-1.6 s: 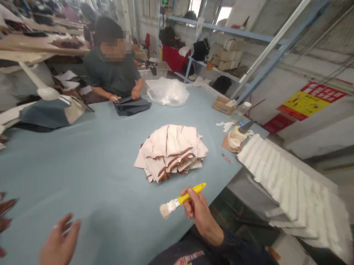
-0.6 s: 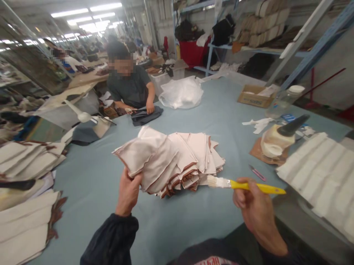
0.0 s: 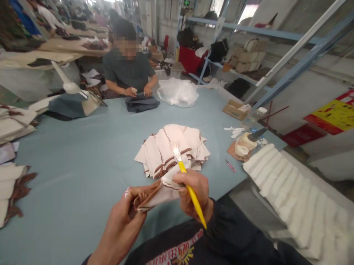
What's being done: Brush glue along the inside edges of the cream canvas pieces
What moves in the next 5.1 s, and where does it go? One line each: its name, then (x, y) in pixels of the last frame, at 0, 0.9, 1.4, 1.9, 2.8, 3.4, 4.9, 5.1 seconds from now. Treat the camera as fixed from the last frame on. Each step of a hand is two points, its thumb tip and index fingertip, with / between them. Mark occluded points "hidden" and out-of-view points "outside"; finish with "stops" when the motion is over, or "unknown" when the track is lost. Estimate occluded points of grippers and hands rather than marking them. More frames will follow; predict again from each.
yellow-handled glue brush: (187, 182) (157, 210) (182, 191) (207, 178) (191, 176) (179, 164) (204, 210) (213, 219)
cream canvas pouch with brown lining: (160, 193) (155, 216) (141, 208) (181, 208) (192, 220) (180, 213) (179, 211) (176, 212)
left hand: (145, 204)/(148, 197) (142, 227)/(143, 241) (129, 245)/(146, 238) (180, 223)/(189, 216) (217, 258)/(227, 257) (165, 227)/(167, 225) (172, 210)/(172, 208) (173, 212)/(172, 212)
right hand: (179, 190)/(169, 179) (145, 230)/(145, 210) (176, 201)/(171, 191) (203, 186)/(197, 179) (194, 185)/(182, 185) (177, 166)/(169, 165) (198, 205)/(190, 211) (203, 207)/(196, 214)

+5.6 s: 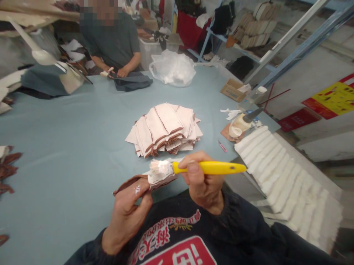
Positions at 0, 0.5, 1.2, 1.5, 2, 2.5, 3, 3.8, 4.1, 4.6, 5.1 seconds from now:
yellow-handled glue brush: (194, 168) (187, 169) (179, 170) (171, 157) (168, 152) (178, 153) (182, 163) (189, 161) (171, 182) (178, 200) (192, 198)
cream canvas pouch with brown lining: (155, 177) (142, 167) (141, 164) (154, 167) (160, 182) (162, 182) (161, 184) (159, 186) (155, 193) (156, 199) (160, 183)
left hand: (148, 190)/(157, 192) (142, 190)/(148, 193) (137, 184)/(143, 182) (145, 184)/(149, 179) (155, 191)/(153, 180) (152, 193)/(151, 179) (151, 189)/(152, 179) (145, 189)/(143, 179) (149, 193)/(145, 183) (148, 199)/(144, 188) (150, 206)/(150, 194)

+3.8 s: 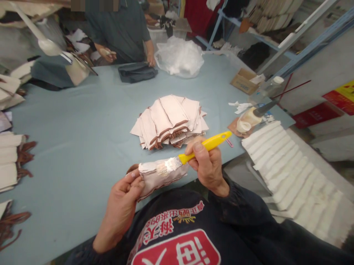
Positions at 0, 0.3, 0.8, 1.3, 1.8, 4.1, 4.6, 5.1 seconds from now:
yellow-handled glue brush: (194, 152) (175, 174) (181, 191) (196, 190) hidden (186, 150) (181, 155) (169, 162)
cream canvas pouch with brown lining: (162, 177) (158, 183) (159, 189) (163, 174) (169, 183) (145, 173) (146, 172) (151, 177)
left hand: (148, 179)/(147, 169) (152, 183)/(148, 173) (151, 189)/(148, 178) (154, 195)/(153, 184) (156, 190)/(154, 180) (125, 167)/(130, 166) (133, 178)/(135, 175) (138, 178)/(140, 177)
right hand: (194, 143)/(185, 157) (170, 176)/(164, 179) (169, 202)/(167, 197) (188, 194)/(181, 200) unknown

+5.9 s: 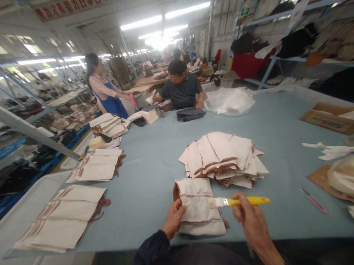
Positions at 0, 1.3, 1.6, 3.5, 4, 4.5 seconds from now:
yellow-handled glue brush: (239, 202) (236, 195) (239, 198) hidden (336, 204) (262, 208)
cream canvas pouch with brown lining: (199, 208) (211, 205) (213, 209) (270, 207) (254, 192) (230, 189)
left hand: (190, 205)/(191, 202) (205, 208)/(204, 187) (205, 210)/(207, 189) (253, 209)/(249, 198) (248, 201)/(242, 196) (223, 204)/(225, 200)
right hand: (240, 193)/(232, 199) (226, 187)/(219, 191) (225, 189)/(219, 193) unknown

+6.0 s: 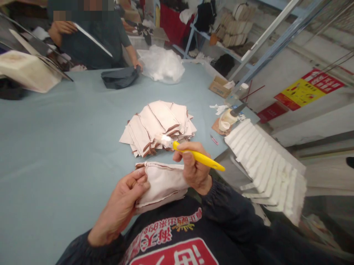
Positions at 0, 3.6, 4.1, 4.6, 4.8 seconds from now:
yellow-handled glue brush: (188, 152) (234, 127) (239, 124) (246, 128) (236, 126)
cream canvas pouch with brown lining: (163, 185) hidden hidden (198, 155) (197, 155)
right hand: (180, 152)/(173, 150) (233, 126)/(231, 125) (238, 123)/(235, 123) (244, 121)/(240, 123) (239, 121)/(237, 125)

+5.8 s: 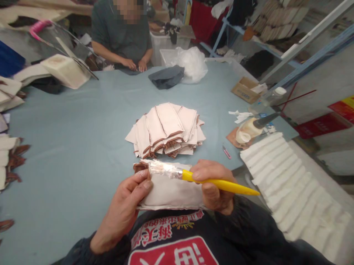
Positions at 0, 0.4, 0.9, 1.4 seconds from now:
yellow-handled glue brush: (200, 178) (220, 151) (215, 171) (215, 164)
cream canvas pouch with brown lining: (170, 188) (185, 178) (178, 170) (180, 172)
left hand: (156, 181)/(155, 179) (170, 180)/(169, 177) (179, 190)/(187, 189) (181, 191)/(190, 191)
right hand: (198, 185)/(187, 179) (229, 147)/(217, 150) (217, 156)/(210, 169) (219, 154)/(212, 165)

